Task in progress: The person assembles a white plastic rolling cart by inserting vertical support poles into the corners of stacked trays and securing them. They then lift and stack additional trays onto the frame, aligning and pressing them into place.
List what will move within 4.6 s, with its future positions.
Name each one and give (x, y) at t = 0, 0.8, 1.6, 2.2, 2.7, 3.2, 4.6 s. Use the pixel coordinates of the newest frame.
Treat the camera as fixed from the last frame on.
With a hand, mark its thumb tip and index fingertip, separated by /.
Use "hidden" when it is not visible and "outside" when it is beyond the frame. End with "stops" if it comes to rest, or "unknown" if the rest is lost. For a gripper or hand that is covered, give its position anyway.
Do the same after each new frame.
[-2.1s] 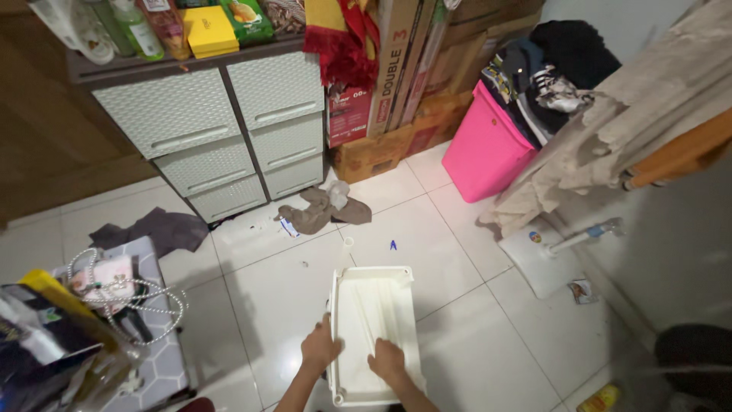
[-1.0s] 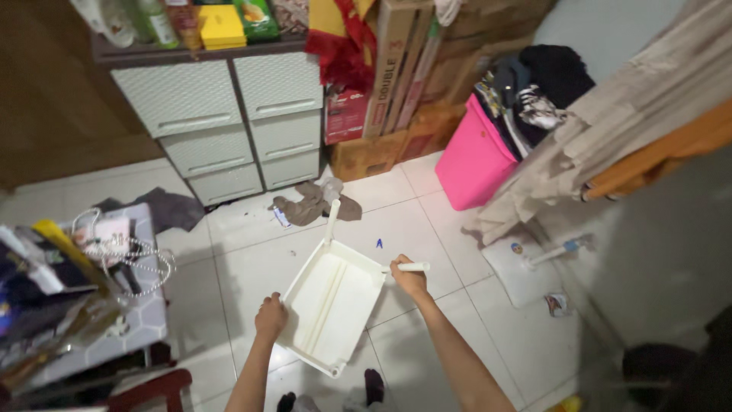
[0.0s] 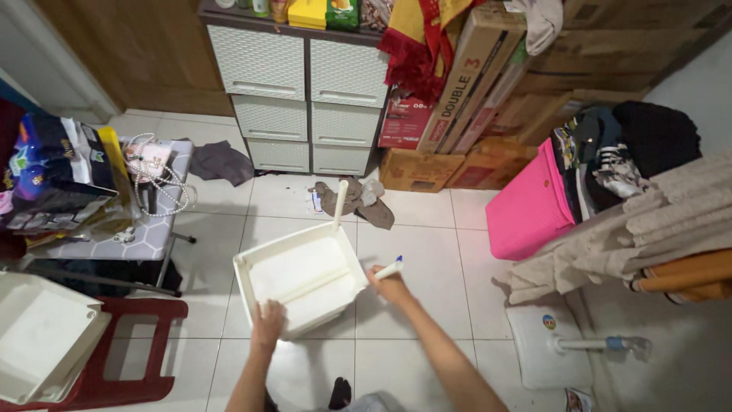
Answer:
white plastic support pole: (385, 272) (363, 271) (368, 276) (368, 268) (374, 275) (368, 281) (370, 286)
left hand: (280, 323)/(286, 302) (308, 313)/(323, 290) (295, 326)/(321, 298) (297, 319)/(321, 298) (297, 323)/(322, 300) (318, 300)/(328, 282) (388, 284)/(378, 290)
right hand: (367, 274)/(372, 281) (348, 271)/(364, 276) (375, 255)/(366, 268) (357, 266)/(374, 274) (391, 259)/(375, 275) (378, 283)/(386, 279) (342, 279)/(360, 277)

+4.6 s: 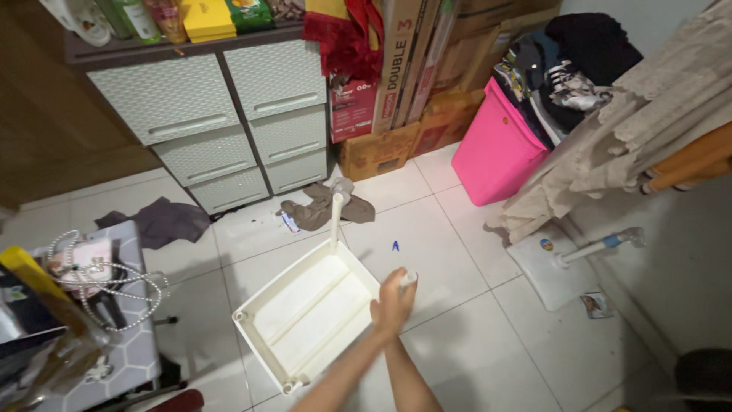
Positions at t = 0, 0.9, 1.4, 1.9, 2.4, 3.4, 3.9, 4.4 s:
white plastic cart tray frame: (309, 314) (298, 318) (297, 316) (302, 320) (302, 325) (289, 327) (292, 323) (295, 326)
white plastic support pole: (399, 291) (388, 285) (389, 279) (395, 283) (393, 288) (381, 285) (388, 278) (383, 281)
left hand: (417, 281)/(408, 291) (411, 283)/(402, 286) (409, 279)/(400, 281) (418, 277)/(402, 284) (404, 279)/(397, 285) (372, 318)/(373, 280) (373, 303)/(371, 283) (373, 319)/(375, 285)
right hand: (358, 291)/(373, 281) (356, 289)/(369, 278) (356, 288)/(369, 278) (359, 290)/(369, 279) (360, 291)/(370, 280) (376, 288)/(394, 288) (398, 251)/(384, 270) (379, 293)/(397, 280)

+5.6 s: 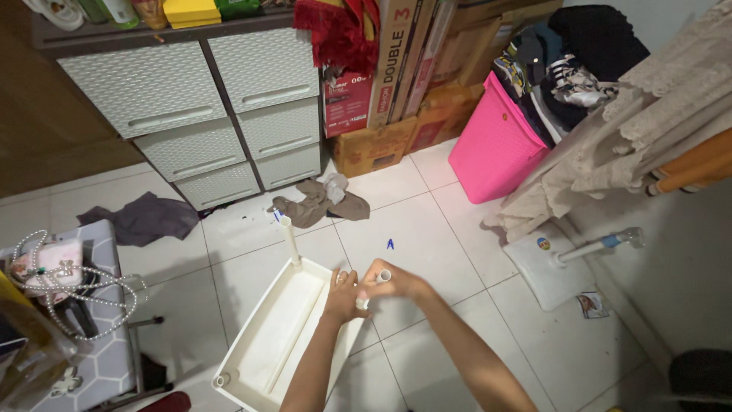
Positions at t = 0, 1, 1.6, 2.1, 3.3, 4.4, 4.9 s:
white plastic support pole: (374, 288) (361, 411) stops
white plastic support pole: (296, 338) (264, 364) outside hidden outside hidden outside
left hand: (368, 318)/(367, 285) (284, 333)/(281, 326) (254, 360)/(242, 337) outside (247, 392)/(224, 372) (238, 378)/(222, 352) (234, 375)/(221, 357)
right hand: (364, 291)/(387, 287) (349, 301)/(383, 281) (297, 303)/(294, 312) (218, 358)/(218, 368) (177, 344)/(189, 345) (188, 321)/(182, 322) (208, 307)/(213, 308)

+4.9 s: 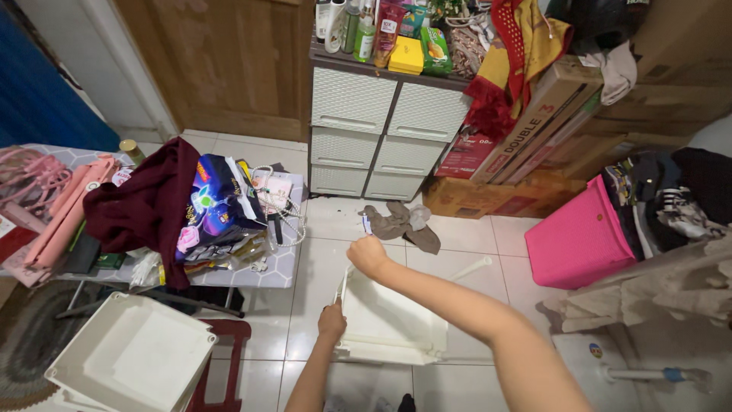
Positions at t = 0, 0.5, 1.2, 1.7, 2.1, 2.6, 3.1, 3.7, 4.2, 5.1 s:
white plastic support pole: (357, 255) (361, 254) (364, 253) (367, 257) (366, 258) (373, 252) (382, 258) (365, 237) (367, 248) (369, 245)
left hand: (344, 316)/(338, 299) (343, 318)/(338, 299) (344, 318)/(339, 299) (378, 248)/(372, 246) (375, 238)/(374, 256) (383, 233)/(383, 247) (402, 245)/(392, 252) (371, 221)/(374, 235) (371, 234)/(372, 249) (387, 236)/(376, 243)
right hand: (359, 257)/(362, 259) (365, 258)/(370, 258) (373, 255)/(377, 251) (380, 255)/(368, 228) (397, 287)/(398, 264) (396, 286)/(398, 267) (399, 289)/(397, 267) (393, 296)/(396, 271) stops

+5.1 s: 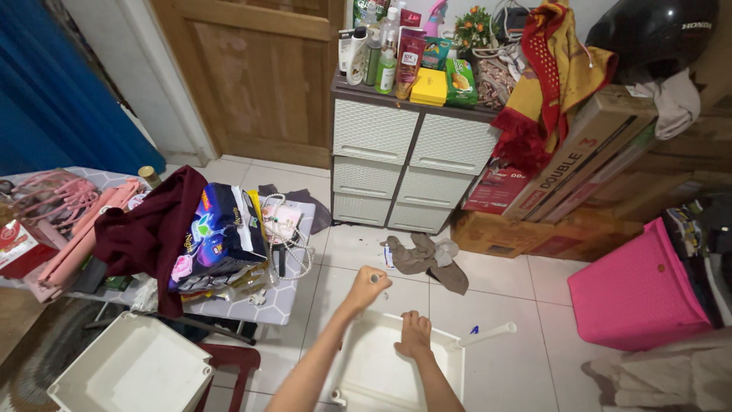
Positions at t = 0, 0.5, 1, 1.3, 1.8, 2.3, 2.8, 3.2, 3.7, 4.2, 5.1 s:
white plastic cart tray frame: (400, 364) (405, 366) (405, 368) (409, 364) (410, 372) (405, 366) (398, 369) (398, 356) (403, 348) (411, 354) (414, 350)
left hand: (388, 281)/(375, 288) (378, 305)/(365, 280) (362, 342)/(352, 343) (366, 342)/(356, 340) (368, 339)/(357, 336) (358, 343)/(349, 337) (355, 339)/(347, 335) (353, 337)/(346, 330) (354, 342)/(345, 339) (370, 304)/(358, 284) (396, 274)/(391, 286)
right hand: (396, 345)/(403, 314) (383, 293)/(384, 275) (358, 279)/(378, 293) (385, 264)/(376, 287) (375, 306)/(380, 295) (390, 287)/(397, 283) (384, 299)/(390, 284) (362, 269)/(377, 270) (373, 250)/(376, 274) (416, 275)/(400, 267) (398, 312)/(406, 314)

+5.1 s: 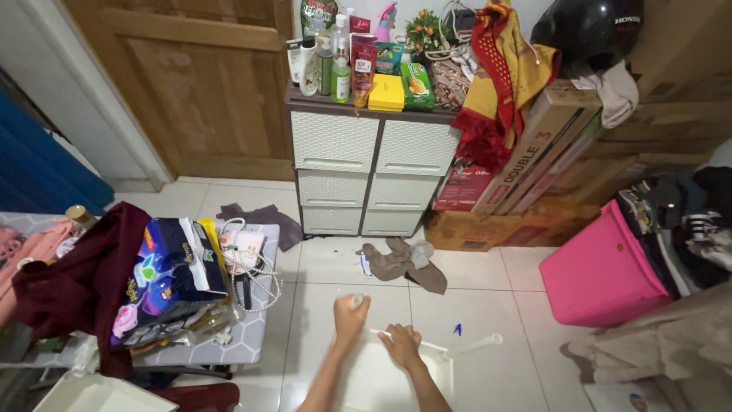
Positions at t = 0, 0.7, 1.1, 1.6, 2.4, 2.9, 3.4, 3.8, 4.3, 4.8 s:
white plastic cart tray frame: (395, 374) (393, 371) (389, 363) (388, 358) (392, 360) (392, 360) (388, 388) (387, 393) stops
white plastic support pole: (353, 309) (345, 303) (351, 305) (353, 304) (356, 313) (344, 306) (345, 310) (350, 303) (385, 316) (359, 322)
left hand: (369, 295)/(365, 308) (360, 290)/(350, 303) (374, 291)/(355, 305) (361, 284)/(361, 298) (366, 296)/(367, 312) (343, 287)/(353, 296) (351, 283)/(347, 299) (338, 272)/(339, 290) (327, 338)/(328, 335) (336, 371)/(333, 360)
right hand: (377, 332)/(385, 333) (377, 332)/(385, 331) (376, 330)/(385, 330) (377, 329)/(385, 329) (376, 328)/(384, 329) (376, 329)/(384, 329) (377, 335)/(384, 331) (375, 337)/(384, 329) (406, 294)/(404, 315) (354, 308)/(358, 325)

